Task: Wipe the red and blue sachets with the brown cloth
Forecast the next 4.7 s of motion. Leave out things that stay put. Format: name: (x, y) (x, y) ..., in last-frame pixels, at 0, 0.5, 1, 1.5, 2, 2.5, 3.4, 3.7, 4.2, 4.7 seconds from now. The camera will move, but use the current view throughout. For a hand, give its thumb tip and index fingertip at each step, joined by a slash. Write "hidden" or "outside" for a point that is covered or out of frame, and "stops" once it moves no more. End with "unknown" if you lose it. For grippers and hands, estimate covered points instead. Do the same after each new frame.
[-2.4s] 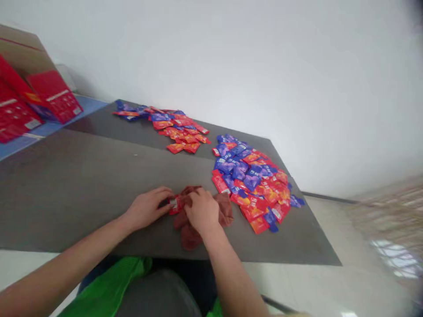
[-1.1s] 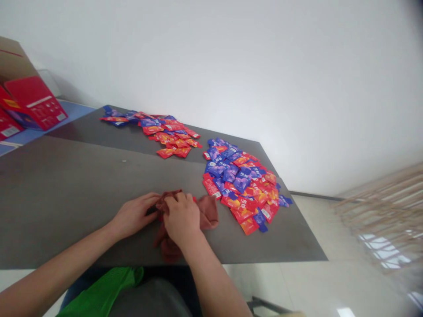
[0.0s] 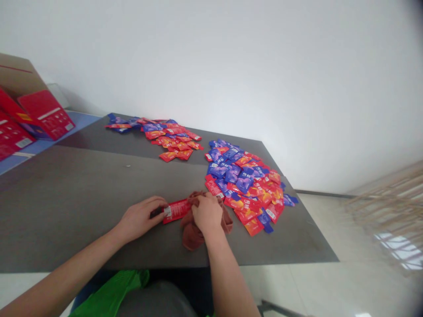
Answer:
brown cloth: (200, 225) (199, 224) (202, 224) (204, 233) (208, 246) (206, 246) (188, 214) (189, 218) (188, 233) (202, 226)
red sachet: (178, 210) (178, 210) (179, 211) (179, 210) (181, 208) (184, 203) (173, 202) (174, 203) (169, 212) (176, 211)
left hand: (166, 213)/(168, 209) (166, 214)/(168, 209) (166, 213)/(168, 209) (165, 213)/(168, 209) (165, 226)/(171, 211) (171, 206)/(173, 207) (168, 203)/(160, 212) (168, 204)/(160, 212) (167, 207)/(157, 210) (169, 208)/(159, 212)
right hand: (193, 205)/(194, 205) (194, 204)/(195, 203) (197, 202)/(197, 201) (202, 213)/(203, 210) (206, 226)/(205, 221) (205, 227)/(204, 221) (181, 196)/(184, 193) (185, 198)/(189, 197) (177, 210)/(180, 204) (194, 202)/(195, 201)

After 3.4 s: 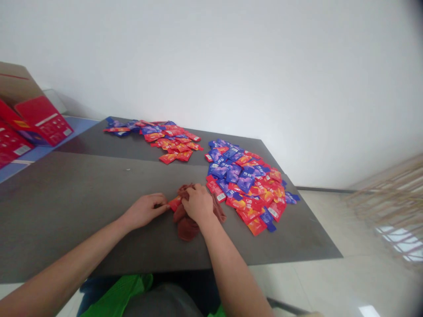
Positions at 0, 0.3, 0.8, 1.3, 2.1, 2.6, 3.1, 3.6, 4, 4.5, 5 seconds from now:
brown cloth: (192, 216) (193, 220) (192, 235) (206, 227) (196, 230) (201, 225) (200, 225) (202, 222) (203, 223) (199, 226) (202, 222)
red sachet: (176, 204) (177, 205) (173, 214) (180, 213) (175, 213) (178, 213) stops
right hand: (184, 198)/(187, 195) (188, 200)/(191, 199) (181, 212)/(183, 206) (197, 203)/(199, 202) (189, 208)/(191, 207) (195, 205)/(196, 203) (194, 203)/(196, 203) (197, 203)/(197, 202) (198, 203)/(198, 202) (195, 203)/(196, 202) (197, 200)/(198, 199)

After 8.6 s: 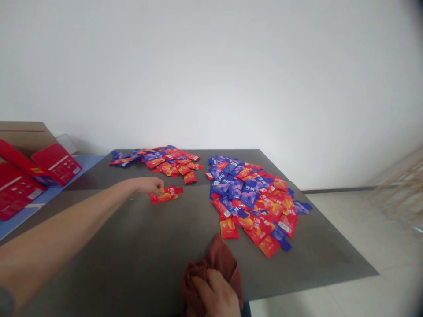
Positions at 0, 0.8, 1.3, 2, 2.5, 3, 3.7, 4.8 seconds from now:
brown cloth: (213, 271) (198, 265) (186, 266) (214, 260) (211, 264) (214, 262) (193, 266) (216, 257)
red sachet: (165, 195) (171, 245) (175, 244) (181, 242) (181, 242) (184, 243) (172, 249) (195, 235)
left hand: (161, 197)/(159, 192) (172, 244)/(173, 239) (173, 243)/(172, 238) (173, 243)/(171, 242) (172, 243)/(171, 242) (172, 243)/(171, 242) stops
right hand: (195, 298)/(191, 281) (188, 239)/(191, 235) (176, 245)/(178, 240) (206, 231)/(207, 228) (203, 234)/(205, 232) (203, 233)/(205, 230) (187, 243)/(187, 238) (211, 229)/(214, 226)

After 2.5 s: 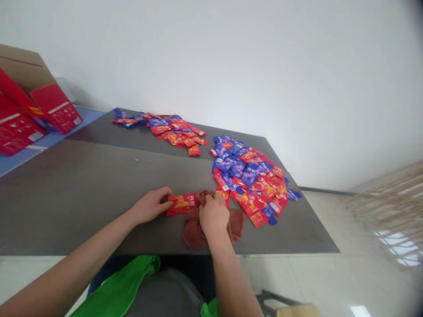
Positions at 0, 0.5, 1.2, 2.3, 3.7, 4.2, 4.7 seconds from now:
brown cloth: (206, 225) (210, 224) (192, 223) (211, 221) (209, 228) stops
red sachet: (182, 203) (184, 205) (173, 208) (194, 201) (184, 206) stops
left hand: (173, 203)/(172, 203) (174, 203)/(173, 203) (175, 203)/(173, 205) (174, 203)/(172, 205) (168, 208)/(166, 211) (169, 218)/(168, 214) (168, 218)/(170, 210)
right hand: (202, 201)/(204, 200) (203, 200)/(204, 198) (188, 204)/(188, 201) (210, 198)/(213, 196) (200, 204)/(203, 202) stops

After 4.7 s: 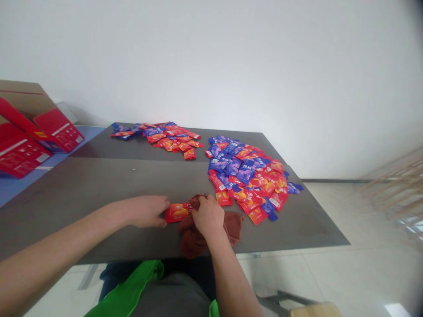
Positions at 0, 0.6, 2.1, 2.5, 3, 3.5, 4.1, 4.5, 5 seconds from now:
brown cloth: (205, 230) (208, 230) (182, 234) (183, 214) (182, 220) (174, 216) (173, 228) (169, 226) (174, 226)
red sachet: (179, 212) (181, 210) (172, 203) (163, 214) hidden hidden hidden hidden hidden
left hand: (164, 223)/(166, 214) (173, 220)/(170, 214) (165, 204)/(162, 206) (161, 206)/(162, 207) (160, 209)/(165, 204) (160, 209)/(167, 200) (161, 211)/(167, 203) stops
right hand: (196, 207)/(199, 205) (201, 204)/(202, 202) (177, 207)/(179, 201) (164, 209)/(167, 205) (160, 209)/(161, 202) (159, 205)/(165, 195) (166, 212)/(166, 209) (165, 208)/(166, 206) (168, 206)/(170, 206)

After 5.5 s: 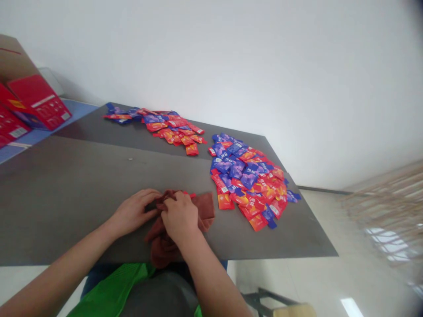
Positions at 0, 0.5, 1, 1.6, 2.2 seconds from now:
brown cloth: (176, 227) (188, 220) (193, 223) (188, 227) (179, 230)
left hand: (162, 208)/(165, 200) (163, 208)/(166, 199) (161, 208)/(164, 200) (172, 208)/(172, 201) (166, 209)/(172, 202)
right hand: (170, 205)/(171, 204) (185, 197)/(186, 195) (192, 199)/(195, 196) (179, 203)/(181, 200) (167, 209)/(169, 208)

